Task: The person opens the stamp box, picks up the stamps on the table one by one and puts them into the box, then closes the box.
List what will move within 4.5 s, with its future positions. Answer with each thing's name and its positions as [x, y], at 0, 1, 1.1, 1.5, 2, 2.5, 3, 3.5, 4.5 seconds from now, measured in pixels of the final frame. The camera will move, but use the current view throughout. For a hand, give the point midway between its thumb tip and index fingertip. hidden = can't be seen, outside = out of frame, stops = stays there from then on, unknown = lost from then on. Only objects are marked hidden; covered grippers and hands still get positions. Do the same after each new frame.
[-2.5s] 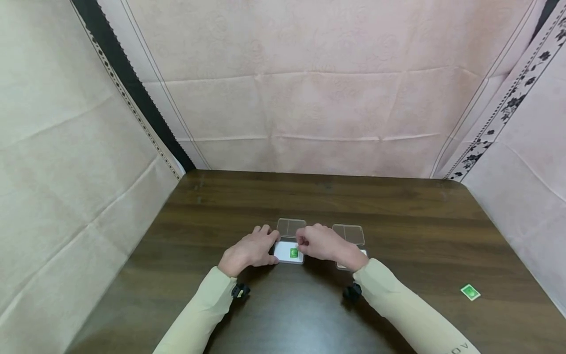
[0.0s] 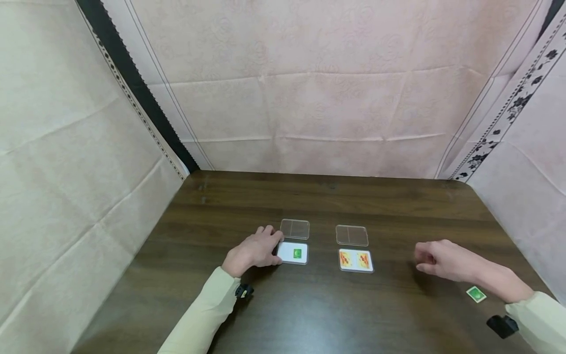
right hand: [415, 267] [447, 283] [448, 282] [456, 284] [460, 287] [460, 289] [468, 292] [467, 293] [471, 296]

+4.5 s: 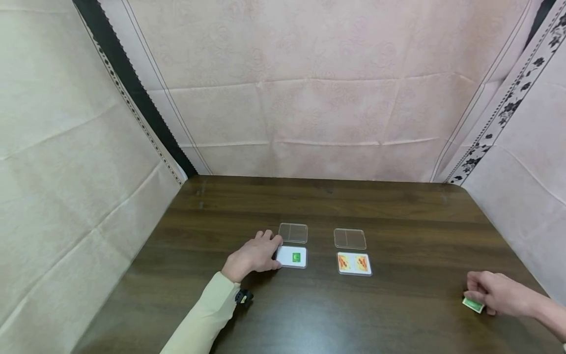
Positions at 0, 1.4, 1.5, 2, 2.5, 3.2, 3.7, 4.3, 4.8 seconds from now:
green postage stamp: [473, 305] [438, 270] [435, 268] [418, 262] [405, 258] [392, 256] [380, 254] [359, 253] [347, 250]
right hand: [468, 297] [433, 264] [431, 262] [416, 256] [403, 253] [386, 251] [376, 250] [357, 250] [345, 248]

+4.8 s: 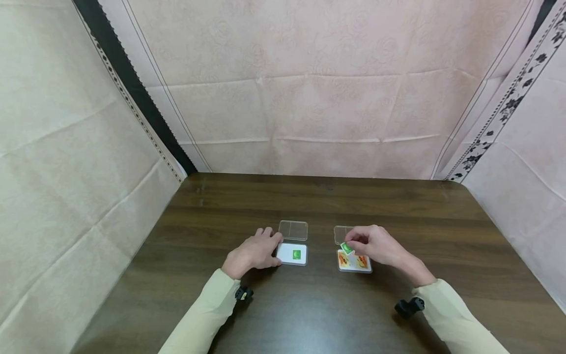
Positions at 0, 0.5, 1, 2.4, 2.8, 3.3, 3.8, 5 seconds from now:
green postage stamp: [347, 248] [334, 247] [326, 245] [306, 247] [299, 248] [293, 248] [287, 248] [284, 251]
right hand: [345, 246] [332, 245] [325, 243] [305, 244] [298, 244] [293, 243] [287, 245] [284, 249]

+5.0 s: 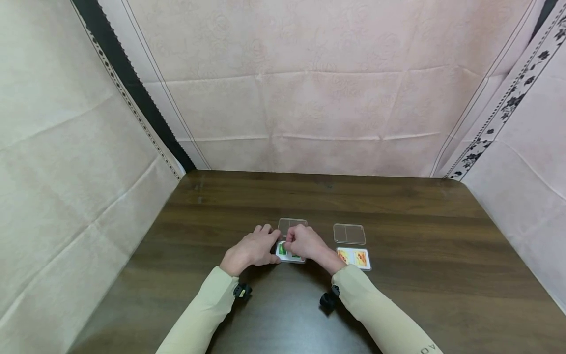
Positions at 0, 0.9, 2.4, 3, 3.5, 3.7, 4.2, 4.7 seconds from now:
left hand: [278, 251] [278, 252] [282, 239] [285, 233] [283, 228] stops
right hand: [283, 247] [284, 248] [300, 238] [304, 231] [304, 227] [303, 227] [297, 226] [297, 227]

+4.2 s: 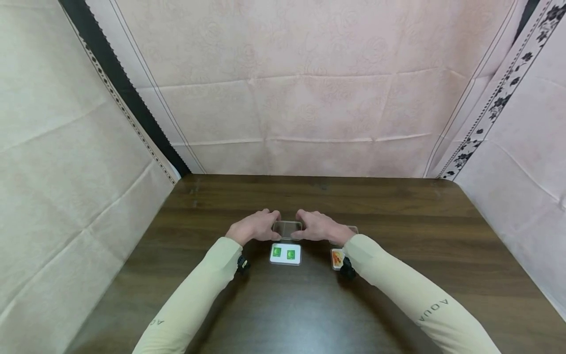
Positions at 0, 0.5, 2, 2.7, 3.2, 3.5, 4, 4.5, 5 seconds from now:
clear plastic box lid: [287, 230] [288, 230] [287, 230] [287, 231] [287, 230] [286, 230] [286, 233] [286, 238] [286, 243]
left hand: [278, 230] [279, 230] [281, 230] [279, 231] [278, 231] [278, 230] [278, 234] [279, 238] [279, 243]
right hand: [292, 228] [292, 229] [289, 228] [289, 230] [289, 230] [289, 231] [290, 234] [291, 239] [292, 245]

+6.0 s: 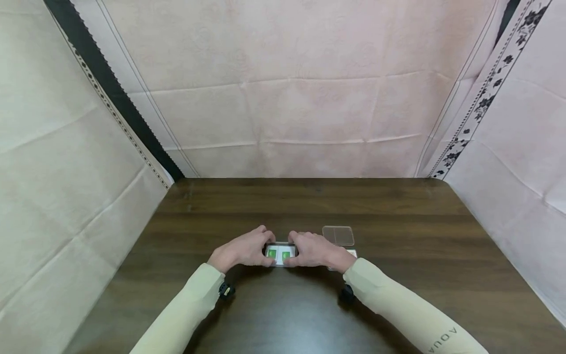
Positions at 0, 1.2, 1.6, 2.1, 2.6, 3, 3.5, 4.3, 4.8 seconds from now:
left hand: [273, 253] [273, 256] [277, 251] [292, 237] [303, 232] [314, 228] [323, 228] [328, 230] [329, 234]
right hand: [285, 254] [284, 254] [293, 245] [308, 238] [323, 231] [331, 230] [337, 230] stops

